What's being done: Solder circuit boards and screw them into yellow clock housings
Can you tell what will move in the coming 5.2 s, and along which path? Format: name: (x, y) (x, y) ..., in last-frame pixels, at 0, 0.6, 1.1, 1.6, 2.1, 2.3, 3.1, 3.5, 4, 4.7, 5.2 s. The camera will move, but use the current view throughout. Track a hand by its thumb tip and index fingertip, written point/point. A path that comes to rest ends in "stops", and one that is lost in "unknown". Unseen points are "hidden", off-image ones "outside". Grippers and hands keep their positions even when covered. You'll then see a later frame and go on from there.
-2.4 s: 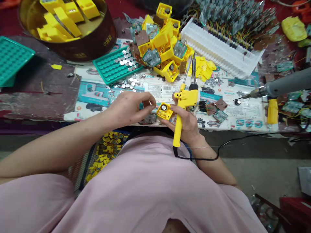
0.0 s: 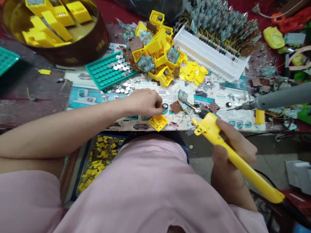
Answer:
yellow soldering gun: (213, 137) (195, 145) (198, 146) (191, 147) (208, 147) (220, 146) (226, 157) (246, 159) (233, 118) (223, 91) (185, 90)
small round black buzzer: (165, 106) (165, 106) (165, 106) (165, 106) (165, 106) (169, 101) hidden hidden hidden hidden hidden
small round black buzzer: hidden hidden hidden hidden hidden hidden hidden hidden hidden (192, 97) (170, 107)
left hand: (161, 109)/(156, 110) (159, 110)/(156, 112) (158, 110)/(156, 113) (157, 109)/(156, 112) (156, 104)/(150, 104) (166, 102)/(164, 96) (197, 101)/(191, 100) (193, 101)/(189, 101) (191, 100)/(187, 101) (189, 102)/(196, 88) (168, 109)/(169, 109)

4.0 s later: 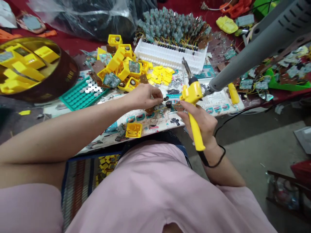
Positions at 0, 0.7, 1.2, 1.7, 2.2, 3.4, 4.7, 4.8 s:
yellow soldering gun: (192, 107) (176, 86) (150, 94) (165, 91) (154, 88) (181, 117) (167, 132) (169, 132)
small round black buzzer: hidden (161, 98) (146, 112) (146, 101) (145, 101) (143, 105) stops
left hand: (161, 100)/(160, 102) (156, 103)/(161, 89) (138, 116)/(141, 115) (142, 105)/(147, 100) (141, 107)/(142, 104) (138, 109)/(138, 111) (141, 110)/(142, 113) (141, 110)/(142, 113)
right hand: (179, 116)/(180, 103) (160, 99)/(165, 87) (148, 107)/(141, 100) (154, 104)/(152, 94) (144, 101)/(142, 88) (175, 126)/(177, 91) (159, 133)/(162, 131) (160, 133)/(162, 131)

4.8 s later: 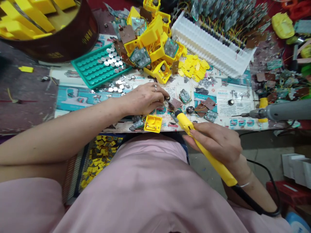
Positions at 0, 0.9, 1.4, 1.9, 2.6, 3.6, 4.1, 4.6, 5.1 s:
yellow soldering gun: (199, 139) (201, 138) (203, 123) (206, 108) (186, 102) (208, 137) (192, 135) (205, 131) (204, 142)
small green circuit board with wires: (138, 122) (138, 122) (138, 122) (138, 122) hidden (147, 116) (147, 115) (147, 116) hidden
left hand: (164, 103)/(162, 106) (163, 107)/(166, 109) (160, 108)/(166, 111) (147, 107)/(138, 109) (155, 111)/(160, 111) (153, 103)/(152, 103) (152, 103)/(151, 104) (156, 103)/(155, 105) (160, 102)/(160, 104)

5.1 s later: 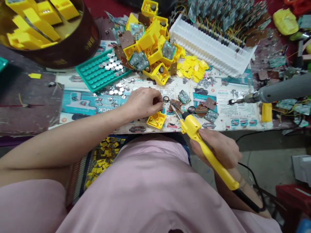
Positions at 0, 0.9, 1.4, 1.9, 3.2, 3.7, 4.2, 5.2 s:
yellow soldering gun: (202, 142) (194, 142) (189, 143) (200, 142) (205, 138) (198, 109) (192, 84) (218, 139)
right hand: (191, 140)/(199, 131) (185, 137)/(188, 137) (183, 142)/(182, 140) (191, 138)/(193, 137) (197, 130)/(208, 119) unknown

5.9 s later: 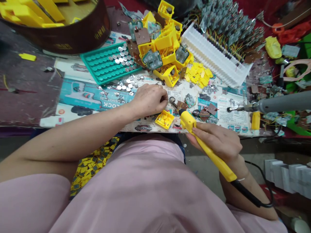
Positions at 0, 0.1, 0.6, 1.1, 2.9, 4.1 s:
yellow soldering gun: (199, 139) (198, 139) (207, 140) (200, 138) (217, 109) (239, 146)
right hand: (188, 132)/(192, 132) (188, 133)/(192, 132) (195, 134)/(197, 132) (188, 129)/(191, 130) (197, 116)/(203, 100) (213, 140)/(241, 122)

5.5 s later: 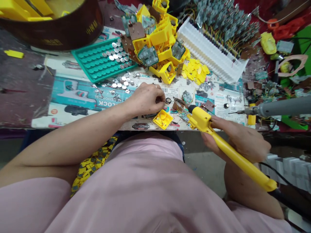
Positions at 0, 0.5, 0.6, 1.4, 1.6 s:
yellow soldering gun: (219, 139) (216, 141) (216, 140) (213, 143) (205, 144)
right hand: (201, 132)/(207, 120) (201, 135)/(211, 123) (201, 135)/(213, 122) (198, 137)/(212, 126) (193, 137)/(200, 130)

